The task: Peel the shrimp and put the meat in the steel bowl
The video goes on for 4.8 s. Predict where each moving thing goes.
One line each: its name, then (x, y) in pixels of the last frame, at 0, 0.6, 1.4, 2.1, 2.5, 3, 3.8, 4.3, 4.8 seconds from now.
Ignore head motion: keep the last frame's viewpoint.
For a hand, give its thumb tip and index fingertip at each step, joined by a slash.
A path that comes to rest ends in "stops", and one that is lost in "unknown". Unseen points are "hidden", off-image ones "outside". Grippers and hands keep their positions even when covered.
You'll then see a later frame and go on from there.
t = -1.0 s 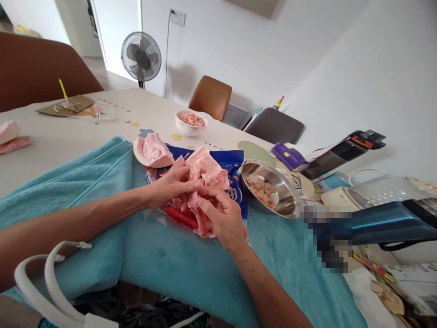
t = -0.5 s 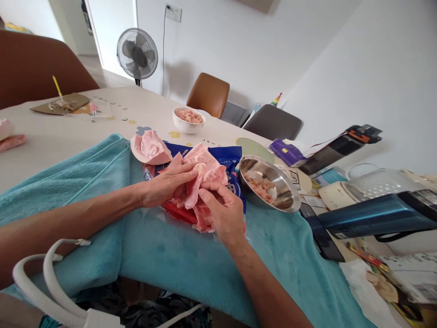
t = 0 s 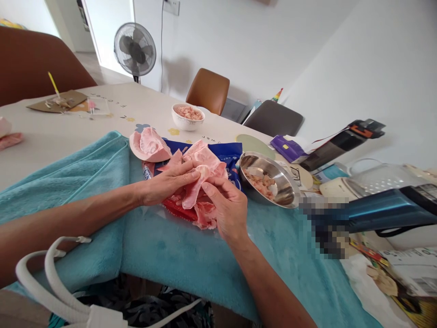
pink pomelo-like segment with membrane: (196, 184) (195, 186) (195, 186) (195, 185) (205, 184) (202, 187) (198, 180) (200, 185) (199, 184)
left hand: (202, 173)/(205, 177) (203, 173)/(205, 180) (201, 173)/(202, 183) (205, 175)/(206, 179) (205, 189)/(211, 185) (205, 186)/(206, 196) (204, 179)/(207, 176) (206, 179)/(204, 187) (204, 179)/(204, 184)
right hand: (203, 182)/(201, 179) (204, 185)/(203, 187) (203, 185)/(200, 186) (206, 187)/(203, 192) (208, 185)/(207, 193) (210, 191)/(215, 197) (202, 182)/(209, 181) (210, 180)/(213, 184) (211, 180)/(217, 184)

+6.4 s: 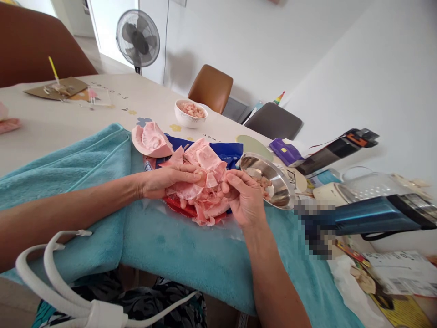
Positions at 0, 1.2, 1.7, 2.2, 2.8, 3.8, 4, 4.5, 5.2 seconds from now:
pink pomelo-like segment with membrane: (199, 182) (199, 174) (198, 167) (198, 167) (200, 172) (203, 178) (202, 180) (198, 176) (197, 183)
left hand: (206, 179)/(204, 182) (198, 177)/(205, 169) (192, 184)/(201, 170) (188, 187)/(203, 176) (191, 189)/(214, 162) (204, 183)/(208, 179) (203, 186)/(204, 182) (202, 171)/(200, 166) (200, 175)/(208, 166)
right hand: (225, 175)/(225, 176) (273, 167)/(270, 173) (200, 177)/(192, 168) (197, 175)/(192, 170) (197, 173)/(192, 176) (215, 168)/(210, 164) (211, 179)/(207, 182) (204, 182)/(202, 187) (202, 189)/(204, 192)

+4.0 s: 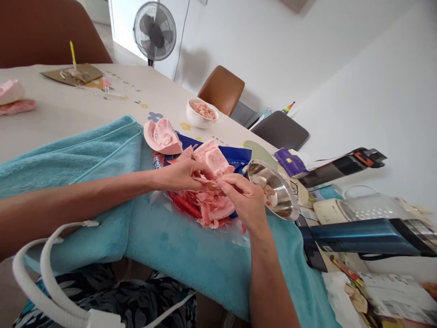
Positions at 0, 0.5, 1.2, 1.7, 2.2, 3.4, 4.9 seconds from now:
left hand: (211, 189)/(212, 184) (212, 174)/(211, 169) (212, 178)/(218, 169) (215, 180)/(211, 176) (213, 179)/(206, 174) (214, 180)/(214, 174) (213, 180)/(210, 176)
right hand: (220, 183)/(216, 186) (212, 185)/(209, 189) (211, 191)/(212, 194) (209, 195)/(209, 195) (209, 192)/(206, 193) (213, 181)/(208, 184) (211, 170)/(213, 172)

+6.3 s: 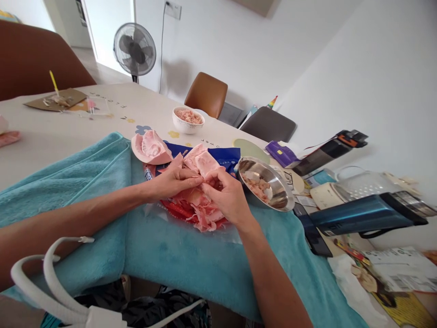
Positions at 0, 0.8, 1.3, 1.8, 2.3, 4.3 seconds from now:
left hand: (205, 181)/(198, 193) (204, 182)/(201, 182) (206, 184)/(196, 189) (203, 183)/(200, 184) (201, 180)/(200, 183) (203, 182)/(203, 181)
right hand: (203, 184)/(205, 185) (207, 177)/(209, 178) (209, 180)/(212, 181) (216, 171)/(218, 172) (280, 171)/(278, 169) (213, 183)/(209, 186)

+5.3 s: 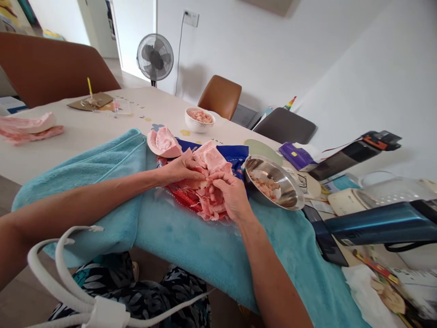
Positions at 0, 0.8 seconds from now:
pink pomelo-like segment with membrane: (209, 182) (223, 178)
left hand: (206, 177)/(208, 178) (224, 178)/(214, 182)
right hand: (213, 181)/(211, 179) (227, 179)/(224, 182)

